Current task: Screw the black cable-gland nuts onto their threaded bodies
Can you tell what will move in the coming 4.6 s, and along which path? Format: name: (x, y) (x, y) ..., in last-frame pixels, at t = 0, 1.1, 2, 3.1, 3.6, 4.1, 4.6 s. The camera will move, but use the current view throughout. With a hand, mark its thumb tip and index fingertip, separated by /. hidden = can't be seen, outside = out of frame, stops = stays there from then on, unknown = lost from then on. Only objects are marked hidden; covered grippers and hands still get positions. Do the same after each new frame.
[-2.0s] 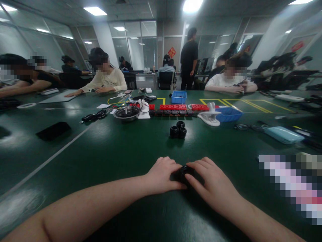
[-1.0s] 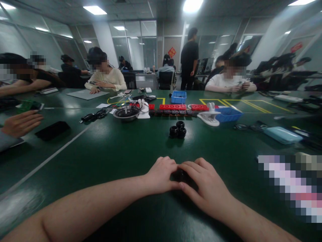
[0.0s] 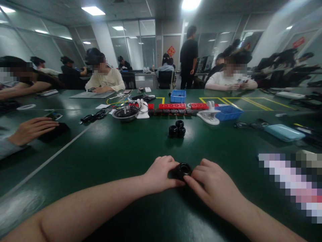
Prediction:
right hand: (186, 177)/(193, 188) (186, 175)/(183, 169) stops

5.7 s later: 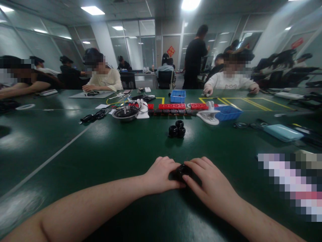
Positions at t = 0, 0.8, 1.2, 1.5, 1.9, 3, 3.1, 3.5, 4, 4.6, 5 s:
left hand: (185, 186)/(180, 173) (182, 185)/(180, 174) (185, 187)/(181, 173) (185, 189)/(181, 173) (185, 189)/(180, 173) (185, 188)/(180, 174) (185, 188)/(180, 173) (185, 187)/(180, 173) (185, 188)/(174, 176) (184, 188)/(176, 176) (179, 185)/(181, 173)
right hand: (186, 175)/(183, 168) (180, 196)/(174, 187) (186, 176)/(192, 190) (188, 167)/(189, 171) (187, 173)/(184, 168) (187, 176)/(184, 169) (186, 176)/(183, 168) (186, 177)/(183, 169) (180, 182)/(176, 171) (178, 189)/(174, 177) (178, 196)/(176, 193)

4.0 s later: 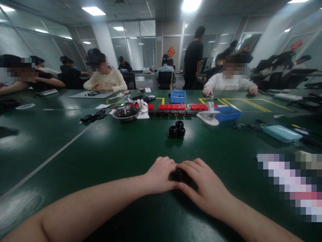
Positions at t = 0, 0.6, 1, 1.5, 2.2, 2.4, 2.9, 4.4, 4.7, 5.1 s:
left hand: (185, 188)/(174, 176) (184, 188)/(176, 176) (179, 185)/(181, 173) stops
right hand: (180, 182)/(176, 172) (178, 189)/(174, 177) (178, 196)/(176, 193) (190, 166)/(195, 178) (187, 175)/(184, 165) stops

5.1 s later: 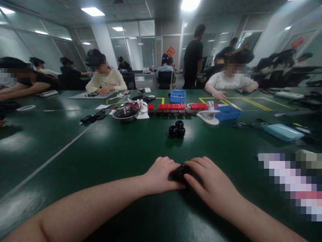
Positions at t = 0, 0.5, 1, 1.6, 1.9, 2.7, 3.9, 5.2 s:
right hand: (187, 174)/(184, 167) (182, 178)/(180, 169) (175, 199)/(173, 188) (189, 166)/(195, 173) (188, 171)/(187, 163) (187, 176)/(184, 168) (186, 177)/(183, 167) (178, 183)/(176, 174)

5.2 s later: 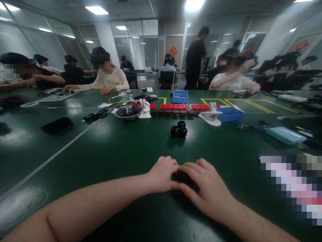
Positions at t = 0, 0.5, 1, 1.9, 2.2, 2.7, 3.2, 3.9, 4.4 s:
right hand: (180, 183)/(178, 174) (180, 195)/(183, 201) (191, 166)/(188, 164) (187, 179)/(185, 170) (188, 179)/(186, 168) (188, 179)/(186, 169) (188, 178)/(185, 169) (188, 178)/(184, 170) (182, 185)/(177, 174)

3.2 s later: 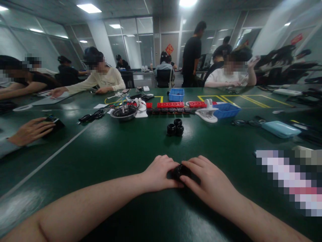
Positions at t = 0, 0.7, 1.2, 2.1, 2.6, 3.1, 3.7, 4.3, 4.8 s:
right hand: (183, 176)/(181, 166) (183, 176)/(180, 167) (177, 183)/(173, 172) (186, 169)/(195, 183) (185, 167)/(184, 159) (183, 176)/(182, 169) (183, 175)/(180, 165) stops

